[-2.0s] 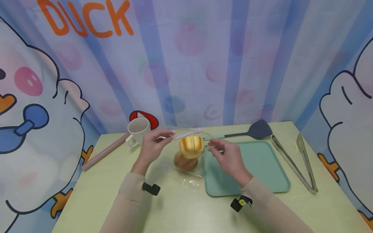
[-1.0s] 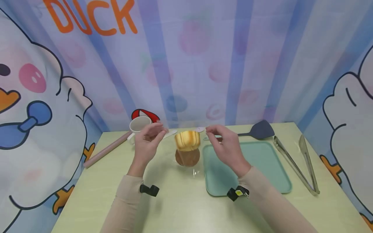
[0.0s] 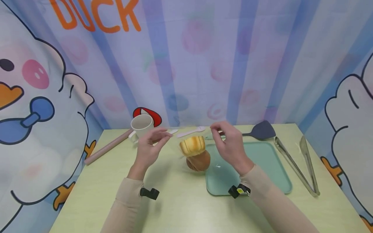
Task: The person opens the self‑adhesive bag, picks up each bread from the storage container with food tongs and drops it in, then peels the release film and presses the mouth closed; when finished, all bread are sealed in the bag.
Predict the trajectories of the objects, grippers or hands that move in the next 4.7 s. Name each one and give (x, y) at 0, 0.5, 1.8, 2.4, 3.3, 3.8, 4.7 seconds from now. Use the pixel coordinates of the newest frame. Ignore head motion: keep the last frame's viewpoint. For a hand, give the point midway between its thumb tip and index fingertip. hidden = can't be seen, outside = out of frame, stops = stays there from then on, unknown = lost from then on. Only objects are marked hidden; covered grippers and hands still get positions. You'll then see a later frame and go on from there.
clear plastic bag containing two bread rolls: (194, 151) (188, 153) (182, 161) (183, 166) (185, 170) stops
left hand: (171, 134) (167, 135) (162, 136) (163, 135) (194, 133) (193, 132) (189, 135)
right hand: (208, 129) (209, 129) (201, 130) (192, 137) stops

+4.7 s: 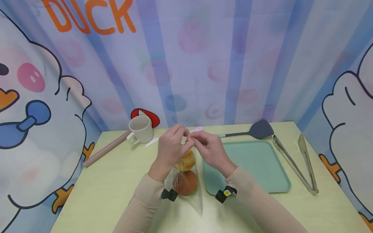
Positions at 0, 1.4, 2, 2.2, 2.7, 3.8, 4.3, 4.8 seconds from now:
clear plastic bag containing two bread rolls: (185, 170) (186, 169) (186, 169) (186, 169) (186, 165) (188, 164) stops
thin clear release film strip: hidden hidden hidden hidden (170, 138) (156, 136) (125, 139) (107, 148)
left hand: (187, 135) (192, 133) (189, 133) (187, 132) (164, 126) (133, 134) (120, 138) (104, 142)
right hand: (188, 136) (191, 136) (189, 136) (190, 136) (198, 132) (201, 130) stops

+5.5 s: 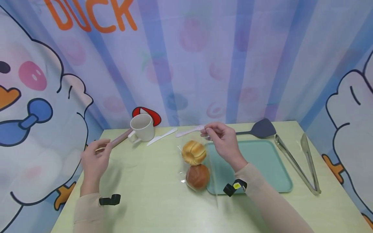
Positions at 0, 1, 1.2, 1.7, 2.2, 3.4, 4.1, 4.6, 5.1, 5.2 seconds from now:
clear plastic bag containing two bread rolls: (196, 162) (194, 162) (194, 162) (191, 161) (182, 157) (180, 157) (181, 159) (181, 157) (178, 159) (179, 160)
left hand: (116, 140) (173, 131) (173, 131) (169, 135) (159, 133) (159, 136) (154, 140) (160, 139) (166, 139) (168, 140)
right hand: (203, 128) (198, 130) (201, 129) (206, 126) (205, 125) (201, 132) (205, 136) (201, 136) (191, 132) (185, 134)

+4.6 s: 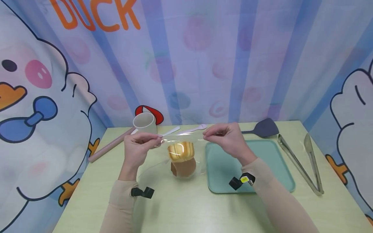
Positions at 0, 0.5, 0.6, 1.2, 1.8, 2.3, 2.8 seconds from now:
clear plastic bag containing two bread rolls: (182, 156) (179, 158) (180, 158) (181, 162) (178, 159) (183, 163) (185, 167)
left hand: (162, 137) (168, 138) (170, 139) (170, 138) (163, 137) (162, 136) (167, 138)
right hand: (203, 135) (193, 131) (187, 132) (180, 143) (197, 140) (202, 135) (199, 137)

